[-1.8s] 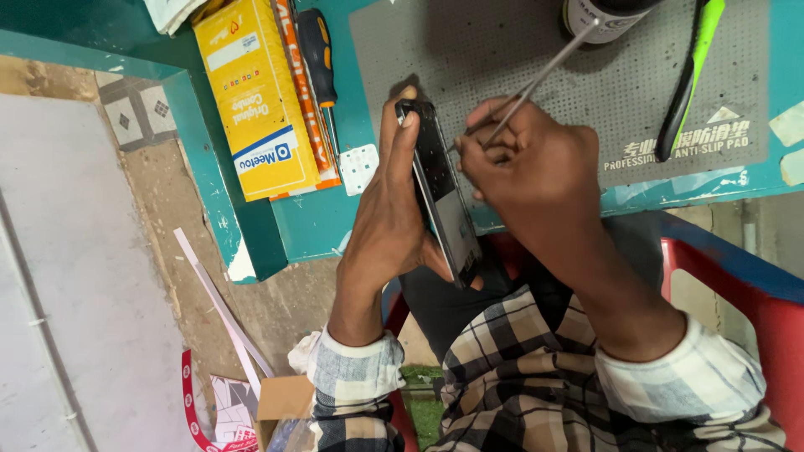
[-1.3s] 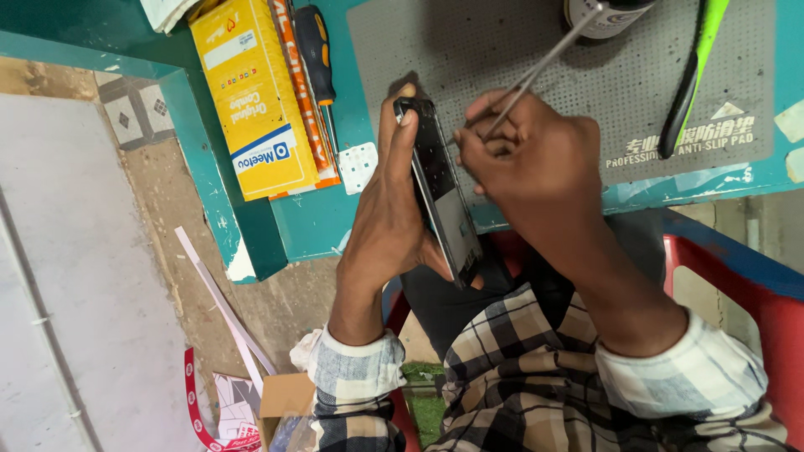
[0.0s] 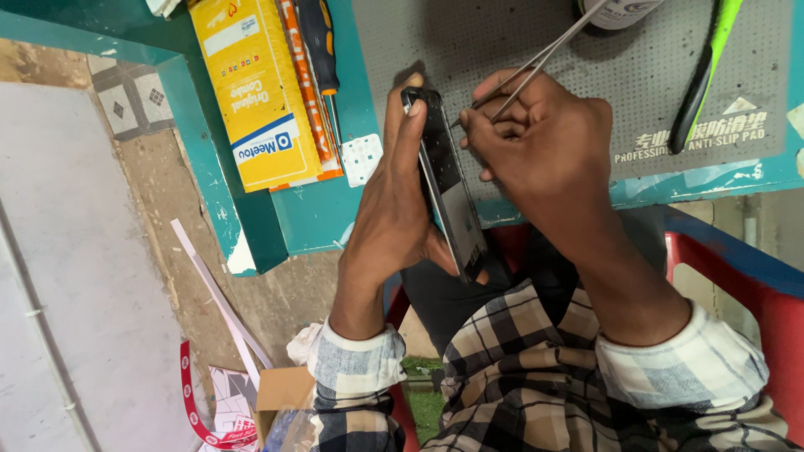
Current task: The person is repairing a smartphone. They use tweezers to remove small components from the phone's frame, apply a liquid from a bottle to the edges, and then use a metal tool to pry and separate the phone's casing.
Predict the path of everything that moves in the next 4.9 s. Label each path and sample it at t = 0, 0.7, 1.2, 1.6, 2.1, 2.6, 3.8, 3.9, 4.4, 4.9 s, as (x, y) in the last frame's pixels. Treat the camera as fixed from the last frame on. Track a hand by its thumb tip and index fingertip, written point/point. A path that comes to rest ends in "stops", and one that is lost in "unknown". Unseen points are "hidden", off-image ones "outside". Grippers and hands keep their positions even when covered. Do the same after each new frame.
metal tweezers: (533, 67) (521, 49) (519, 34) (524, 29) (526, 39) (536, 56) (540, 92) (544, 96) (545, 111) (645, 122)
left hand: (454, 216)/(411, 108) (465, 229)/(410, 106) (470, 232)/(409, 106) (474, 246)/(407, 114) (460, 221)/(407, 104) (452, 216)/(408, 106) (463, 227)/(410, 111) (461, 222)/(409, 106) (464, 220)/(412, 109) (479, 264)/(417, 102)
right hand: (464, 114)/(475, 93) (460, 95)/(473, 72) (454, 88)/(468, 65) (456, 87)/(469, 63) (461, 98)/(474, 75) (462, 116)/(476, 92) (472, 144)/(483, 124) (475, 145)/(486, 125) (483, 154)/(493, 135) (537, 159)/(590, 124)

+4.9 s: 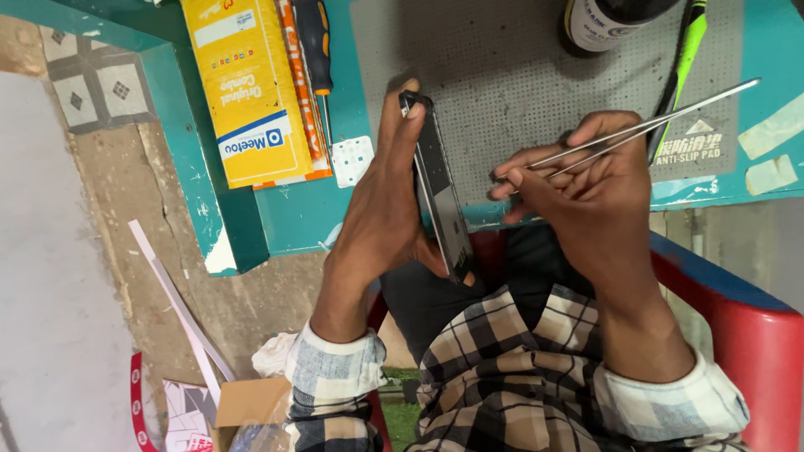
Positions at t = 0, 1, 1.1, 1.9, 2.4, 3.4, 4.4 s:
metal tweezers: (624, 136) (621, 141) (600, 149) (560, 125) (547, 126) (554, 129) (552, 133)
left hand: (464, 267)/(416, 106) (457, 262)/(410, 113) (454, 263)/(415, 105) (468, 230)/(409, 95) (452, 205)/(411, 102) (454, 210)/(414, 98) (449, 201)/(415, 99)
right hand: (525, 166)/(575, 135) (518, 176)/(549, 151) (494, 175)/(518, 164) (486, 162)/(503, 136) stops

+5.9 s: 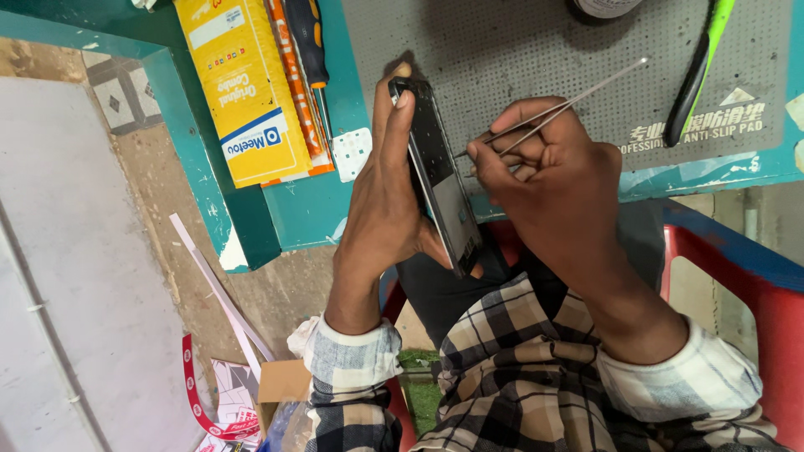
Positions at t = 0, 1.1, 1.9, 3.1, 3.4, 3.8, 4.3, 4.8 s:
metal tweezers: (553, 112) (551, 116) (548, 99) (544, 95) (542, 97) (541, 84) (542, 91) (544, 98)
left hand: (457, 207)/(399, 99) (457, 215)/(402, 98) (454, 203)/(400, 102) (442, 189)/(398, 106) (453, 199)/(401, 103) (459, 207)/(399, 105) (448, 203)/(398, 102) (447, 198)/(396, 103)
right hand: (477, 148)/(497, 126) (477, 152)/(496, 130) (472, 136)/(495, 114) (466, 131)/(489, 107) (468, 133)/(490, 113) (464, 126)/(490, 105) (465, 127)/(491, 105) (468, 136)/(494, 116)

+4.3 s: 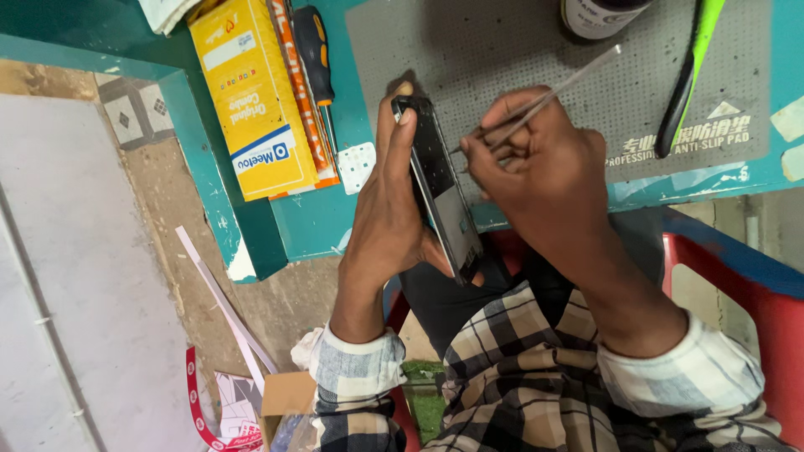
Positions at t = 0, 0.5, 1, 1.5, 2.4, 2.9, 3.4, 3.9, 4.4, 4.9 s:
metal tweezers: (538, 104) (540, 111) (535, 119) (532, 112) (527, 80) (521, 59) (518, 54) (519, 62) stops
left hand: (450, 211)/(403, 115) (449, 206)/(401, 116) (450, 201)/(406, 119) (459, 219)/(403, 118) (462, 222)/(404, 121) (468, 233)/(408, 122) (458, 213)/(411, 122) (460, 219)/(414, 124) (461, 226)/(409, 130) (481, 277)/(407, 134)
right hand: (465, 138)/(490, 118) (469, 147)/(493, 127) (467, 146)/(494, 129) (462, 141)/(486, 124) (457, 118)/(482, 97) (449, 102)/(476, 80) stops

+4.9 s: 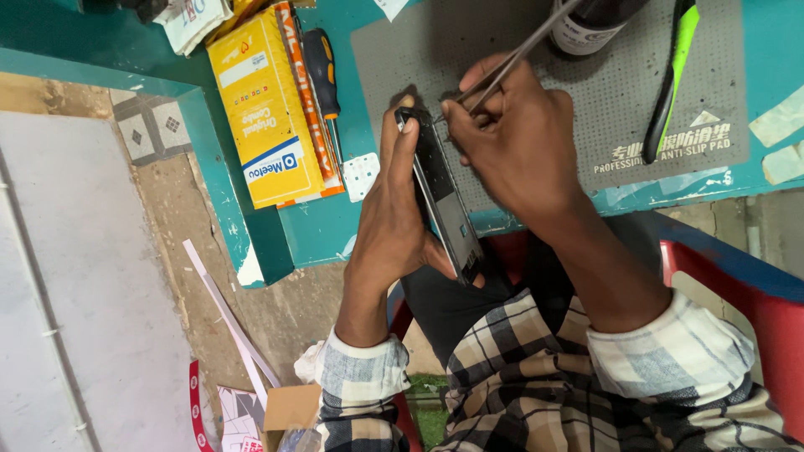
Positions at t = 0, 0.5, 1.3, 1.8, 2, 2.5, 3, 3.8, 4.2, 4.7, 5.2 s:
metal tweezers: (510, 62) (503, 51) (532, 122) (476, 120) (476, 137) (478, 140) (481, 139) (484, 144) (484, 146) (495, 158) (491, 106)
left hand: (478, 272)/(404, 131) (470, 245)/(403, 120) (467, 249)/(386, 124) (478, 245)/(403, 117) (479, 252)/(405, 116) (475, 261)/(409, 112) (481, 250)/(408, 111) (481, 239)/(409, 114) (482, 240)/(408, 116) (484, 255)/(407, 113) (479, 264)/(392, 127)
right hand: (447, 102)/(468, 82) (444, 98)/(464, 74) (490, 169)/(497, 127) (464, 155)/(470, 123) (462, 161)/(462, 131) (462, 161)/(459, 128) (460, 148)/(455, 124) (458, 152)/(456, 123) (458, 153)/(456, 124) (469, 164)/(466, 137) (497, 131)/(468, 89)

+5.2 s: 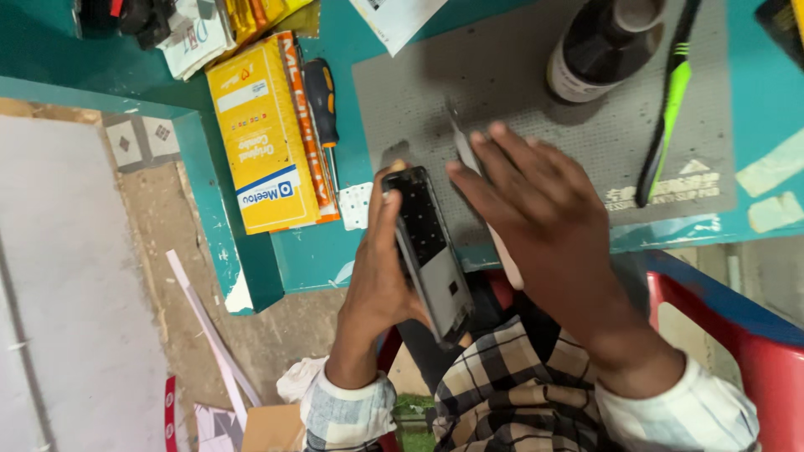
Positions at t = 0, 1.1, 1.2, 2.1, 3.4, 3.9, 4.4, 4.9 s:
black smartphone frame: (430, 255) (415, 344) (419, 350) (406, 416) (530, 372) (523, 382) (526, 371) (524, 355)
metal tweezers: (484, 195) (435, 246) stops
green and black toothbrush: (672, 100) (577, 292) (546, 287) (500, 297) (707, 135) stops
left hand: (468, 320)/(390, 194) (480, 404)/(315, 307) (482, 405)/(309, 321) (449, 413)/(320, 318) outside/(411, 267) (511, 385)/(474, 286) (515, 371)/(470, 275) (518, 359)/(496, 292)
right hand: (488, 202)/(462, 166) (608, 303)/(605, 284) (562, 314)/(558, 290) (538, 340)/(524, 336) (601, 328)/(620, 290) (569, 337)/(544, 278) (572, 302)/(546, 267) (575, 308)/(543, 290)

